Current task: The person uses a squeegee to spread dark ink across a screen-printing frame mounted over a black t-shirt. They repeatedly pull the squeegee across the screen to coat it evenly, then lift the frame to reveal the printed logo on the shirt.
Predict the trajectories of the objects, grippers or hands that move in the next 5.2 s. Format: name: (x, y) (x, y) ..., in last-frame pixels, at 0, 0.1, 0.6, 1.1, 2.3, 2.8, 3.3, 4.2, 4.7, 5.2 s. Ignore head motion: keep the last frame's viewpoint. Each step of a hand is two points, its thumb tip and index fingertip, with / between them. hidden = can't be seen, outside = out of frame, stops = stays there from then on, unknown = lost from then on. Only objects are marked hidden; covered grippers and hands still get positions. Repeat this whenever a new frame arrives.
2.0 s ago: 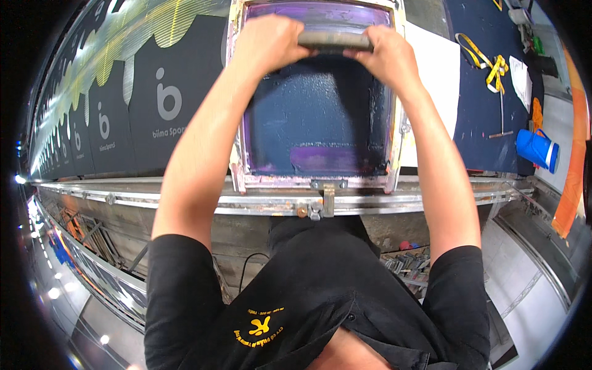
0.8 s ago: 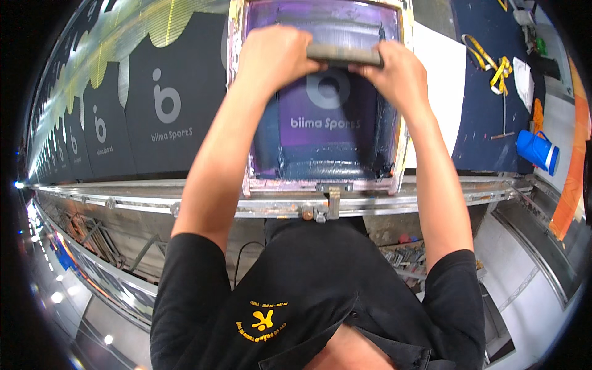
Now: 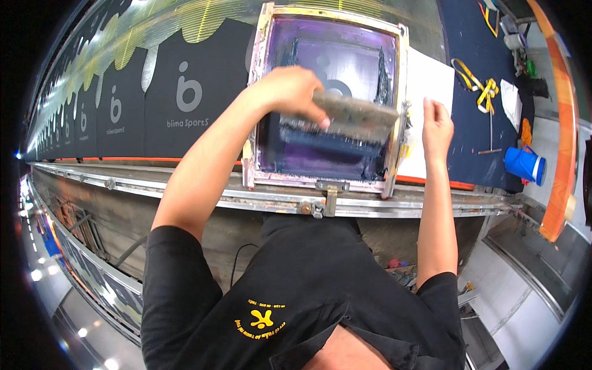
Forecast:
wooden-handled squeegee: (339, 117) (346, 80) (341, 72) (293, 168) (215, 35) (201, 88) (193, 179) (189, 149) (208, 44) (199, 129)
screen-printing frame with purple mesh: (327, 100) (327, 100) (328, 96) (291, 97) (201, 96) stops
left hand: (324, 127)/(311, 105) (332, 91)/(319, 70) (321, 80)/(322, 68) (261, 170)/(274, 153) (199, 45)/(197, 36) (188, 96)/(183, 90) (173, 186)/(173, 174) (176, 156)/(169, 146) (196, 57)/(185, 50) (189, 143)/(177, 132)
right hand: (417, 103)/(417, 103) (428, 102)/(430, 105) (426, 92)/(424, 96) (407, 68)/(407, 68) (274, 68)/(292, 64) (212, 95)/(225, 85) (217, 194)/(209, 177) (210, 156)/(208, 143) (217, 52)/(233, 41) (208, 140)/(228, 130)

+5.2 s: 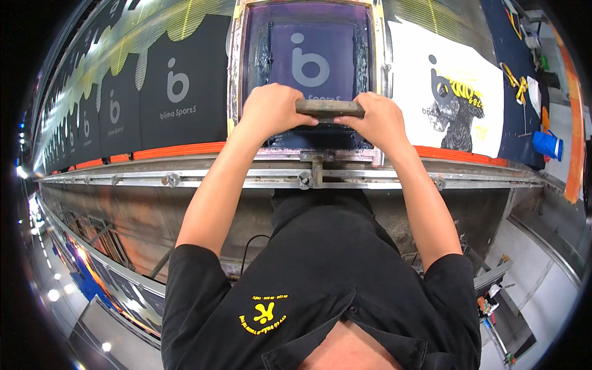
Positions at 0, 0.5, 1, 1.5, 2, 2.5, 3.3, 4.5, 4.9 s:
wooden-handled squeegee: (326, 109) (322, 58) (315, 25) (290, 141) (185, 147) (186, 33) (184, 134) (177, 132) (179, 27)
screen-printing frame with purple mesh: (310, 74) (310, 74) (313, 72) (285, 69) (194, 85) (193, 90) stops
left hand: (313, 124)/(291, 112) (310, 70)/(295, 55) (301, 38)/(295, 28) (261, 146)/(273, 131) (170, 156)/(173, 142) (174, 45)/(173, 36) (169, 139)/(169, 135) (168, 136)/(159, 133) (169, 40)/(161, 36)
right hand: (338, 122)/(360, 113) (409, 70)/(413, 76) (402, 57)/(403, 63) (394, 37)/(395, 37) (259, 61)/(266, 57) (255, 66)/(268, 63) (201, 140)/(195, 128) (195, 136)/(191, 123) (190, 32)/(205, 16)

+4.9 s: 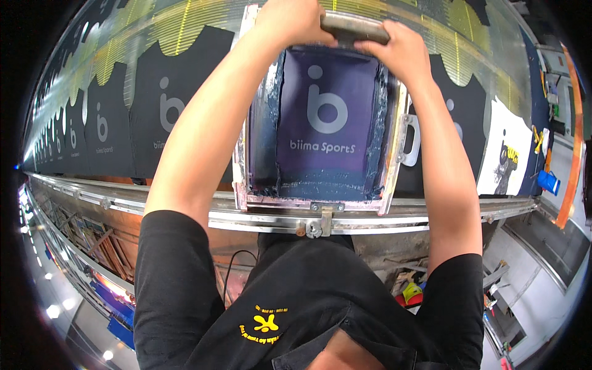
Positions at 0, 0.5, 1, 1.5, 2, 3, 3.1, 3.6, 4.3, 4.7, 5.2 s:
wooden-handled squeegee: (346, 30) (325, 170) (339, 123) (342, 56) (313, 194) (171, 79) (173, 69) (184, 45) (182, 189) (175, 91) (181, 144)
screen-printing frame with purple mesh: (324, 113) (324, 113) (324, 113) (332, 108) (318, 108) (208, 108) (210, 108) (184, 113) stops
left hand: (333, 42)/(309, 26) (308, 179)/(290, 164) (323, 140)/(305, 111) (325, 68)/(322, 51) (279, 194)/(295, 181) (156, 100)/(161, 88) (158, 87)/(163, 75) (171, 59)/(167, 49) (168, 201)/(168, 183) (164, 111)/(158, 96) (167, 148)/(159, 140)
right hand: (358, 45)/(379, 34) (335, 182)/(357, 170) (416, 113)/(407, 114) (423, 109)/(417, 111) (432, 93)/(430, 89) (268, 101)/(279, 94) (268, 102)/(279, 95) (190, 46)/(211, 23) (206, 205)/(195, 190) (184, 104)/(201, 88) (199, 151)/(197, 137)

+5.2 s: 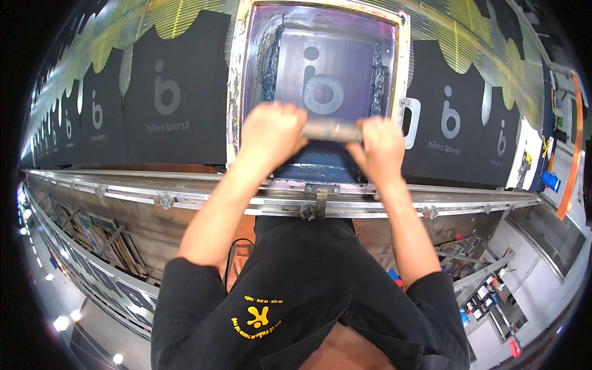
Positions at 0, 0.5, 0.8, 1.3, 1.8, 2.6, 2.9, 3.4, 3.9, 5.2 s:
wooden-handled squeegee: (329, 131) (345, 18) (329, 110) (336, 142) (351, 49) (315, 173) (234, 162) (171, 144) (185, 32) (174, 37)
screen-printing frame with purple mesh: (320, 94) (320, 94) (320, 94) (320, 94) (324, 92) (319, 93) (242, 77) (187, 90) (187, 96) (187, 96)
left hand: (300, 134)/(293, 123) (326, 36)/(305, 17) (306, 115)/(291, 102) (325, 162)/(304, 136) (332, 62)/(318, 37) (286, 183)/(294, 165) (212, 173)/(218, 150) (152, 153)/(158, 135) (170, 46)/(166, 36) (164, 60)/(157, 48)
right hand: (347, 142)/(360, 128) (354, 37)/(378, 29) (344, 119)/(361, 107) (348, 154)/(371, 145) (422, 100)/(422, 103) (427, 77)/(425, 72) (345, 65)/(349, 61) (255, 79)/(268, 73) (221, 38)/(244, 24) (186, 50)/(205, 34)

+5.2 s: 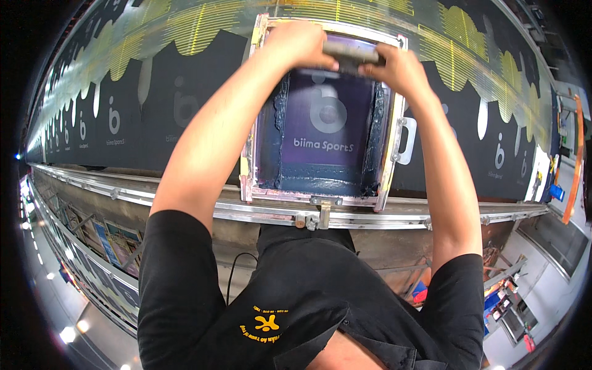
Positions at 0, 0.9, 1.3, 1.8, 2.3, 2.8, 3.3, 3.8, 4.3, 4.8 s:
wooden-handled squeegee: (344, 53) (344, 43) (331, 152) (333, 152) (343, 51) (321, 183) (307, 159) (233, 84) (263, 58) (325, 40)
screen-printing frame with purple mesh: (326, 113) (326, 113) (326, 113) (326, 113) (329, 111) (327, 111) (304, 93) (306, 100) (301, 101) (301, 103)
left hand: (332, 73)/(313, 53) (332, 60)/(310, 43) (319, 156)/(305, 143) (322, 160)/(308, 140) (326, 60)/(320, 47) (295, 198)/(302, 173) (295, 178)/(286, 160) (232, 105)/(223, 108) (263, 79)/(246, 78) (305, 43)/(302, 31)
right hand: (361, 73)/(376, 64) (357, 63)/(378, 57) (345, 158)/(362, 152) (385, 132)/(390, 130) (408, 112)/(406, 114) (420, 96)/(418, 96) (396, 103)/(394, 100) (388, 108)/(391, 106) (378, 105)/(386, 104) (381, 109)/(391, 108)

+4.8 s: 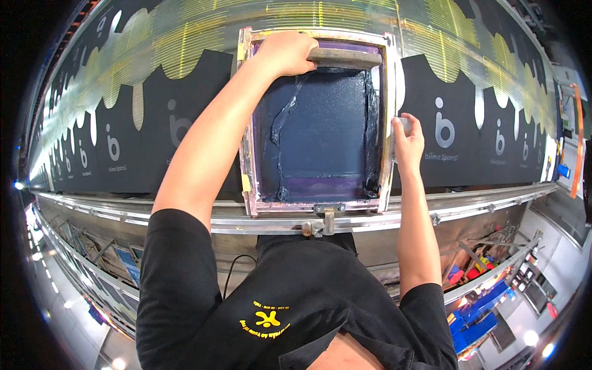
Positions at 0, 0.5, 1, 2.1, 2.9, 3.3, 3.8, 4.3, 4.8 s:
wooden-handled squeegee: (333, 59) (330, 65) (323, 191) (323, 166) (331, 169) (338, 143) (335, 75) (318, 194) (201, 190)
screen-printing frame with purple mesh: (320, 122) (320, 122) (320, 122) (320, 122) (320, 122) (320, 122) (326, 120) (311, 123) (204, 121)
left hand: (314, 65)/(309, 53) (315, 77)/(297, 66) (295, 205)/(300, 189) (306, 174)/(296, 161) (316, 182)/(301, 165) (319, 155)/(309, 132) (315, 88)/(311, 77) (287, 201)/(296, 186) (186, 200)/(187, 186)
right hand: (395, 118)/(404, 115) (342, 77)/(360, 67) (349, 204)/(349, 197) (342, 171)/(355, 160) (341, 180)/(359, 168) (404, 118)/(403, 119) (414, 110)/(411, 112) (415, 94)/(413, 94) (277, 105)/(284, 101)

